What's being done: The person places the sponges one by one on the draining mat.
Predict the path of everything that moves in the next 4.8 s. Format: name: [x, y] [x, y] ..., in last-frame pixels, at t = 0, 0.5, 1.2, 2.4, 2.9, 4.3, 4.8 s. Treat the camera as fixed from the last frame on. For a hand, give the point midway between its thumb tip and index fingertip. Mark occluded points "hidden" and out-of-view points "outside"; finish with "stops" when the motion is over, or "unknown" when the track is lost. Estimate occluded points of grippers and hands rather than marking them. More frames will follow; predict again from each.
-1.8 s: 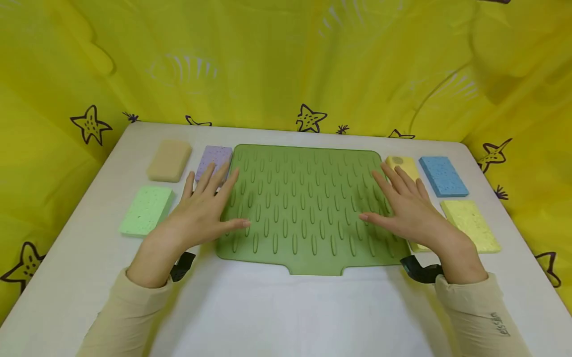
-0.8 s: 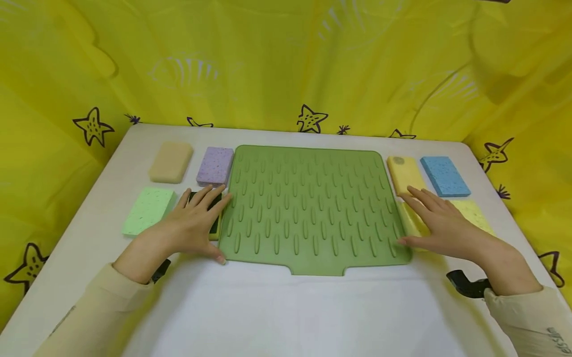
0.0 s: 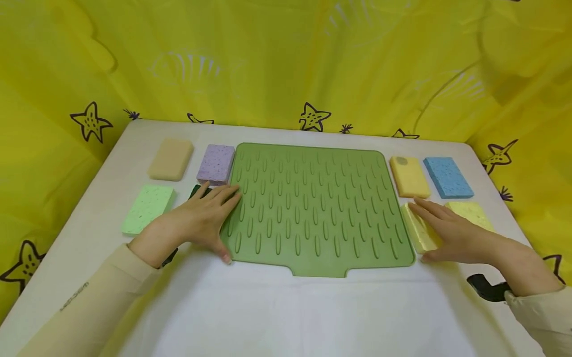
pale yellow sponge: [425, 227] [424, 227] [423, 227] [397, 214] [372, 211] [331, 214] [311, 215]
right hand: [418, 230] [422, 226] [423, 227] [394, 214] [372, 211] [330, 215] [308, 217]

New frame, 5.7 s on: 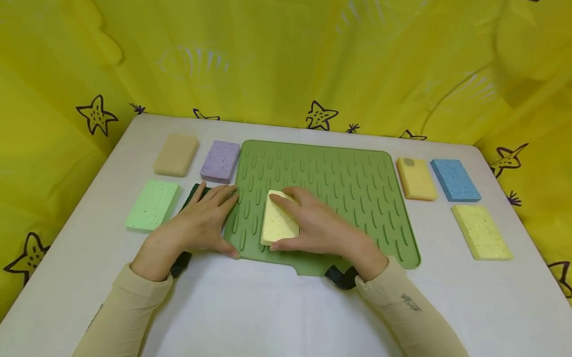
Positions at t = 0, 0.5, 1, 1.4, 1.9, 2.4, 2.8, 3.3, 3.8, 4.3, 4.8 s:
pale yellow sponge: [281, 218] [263, 219] [252, 217] stops
right hand: [275, 222] [256, 221] [246, 220] [243, 222] [261, 214] [294, 205] [315, 202] [345, 198] [374, 197] [407, 201] [438, 206]

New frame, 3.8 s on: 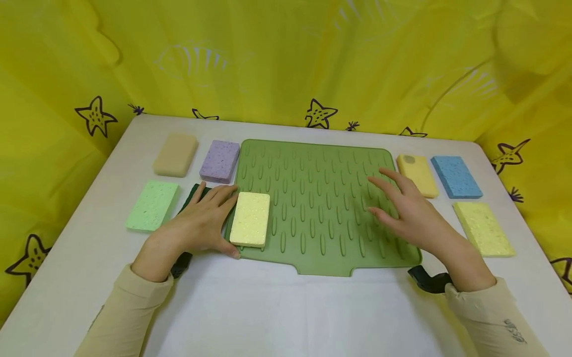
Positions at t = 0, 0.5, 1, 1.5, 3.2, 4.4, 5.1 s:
speckled yellow sponge: [484, 228] [484, 228] [484, 228] [484, 228] [477, 229] [468, 227] [436, 218]
right hand: [375, 195] [408, 199] [439, 203] [467, 211] [470, 231] [459, 226] [431, 219]

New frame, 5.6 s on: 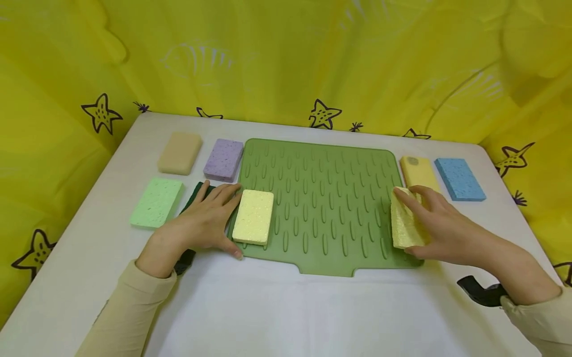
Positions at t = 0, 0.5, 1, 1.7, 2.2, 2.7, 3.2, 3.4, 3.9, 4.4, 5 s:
speckled yellow sponge: [410, 217] [390, 217] [368, 217] [341, 220] [323, 223] [314, 225] [307, 224] [304, 224] [297, 224] stops
right hand: [405, 220] [385, 217] [365, 218] [338, 223] [319, 224] [309, 225] [302, 226] [298, 225] [292, 225] [289, 225] [295, 221]

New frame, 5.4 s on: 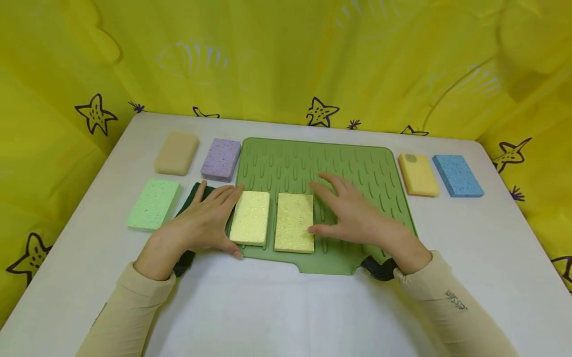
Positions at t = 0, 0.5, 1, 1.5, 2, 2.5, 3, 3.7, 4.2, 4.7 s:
right hand: [314, 207] [338, 200] [371, 188] [396, 182] [409, 181] [409, 177] [412, 177] [413, 172] stops

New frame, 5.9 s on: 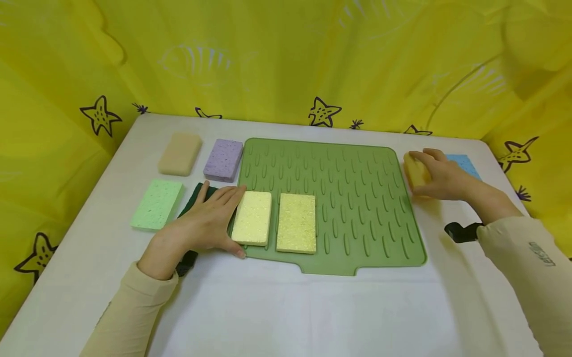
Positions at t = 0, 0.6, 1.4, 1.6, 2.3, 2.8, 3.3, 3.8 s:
golden yellow sponge with a gray spot: [422, 174] [418, 178] [395, 191] [390, 195] [370, 209] [354, 216] [343, 221] [340, 224]
right hand: [417, 171] [413, 174] [389, 189] [385, 193] [367, 206] [350, 214] [339, 218] [336, 224]

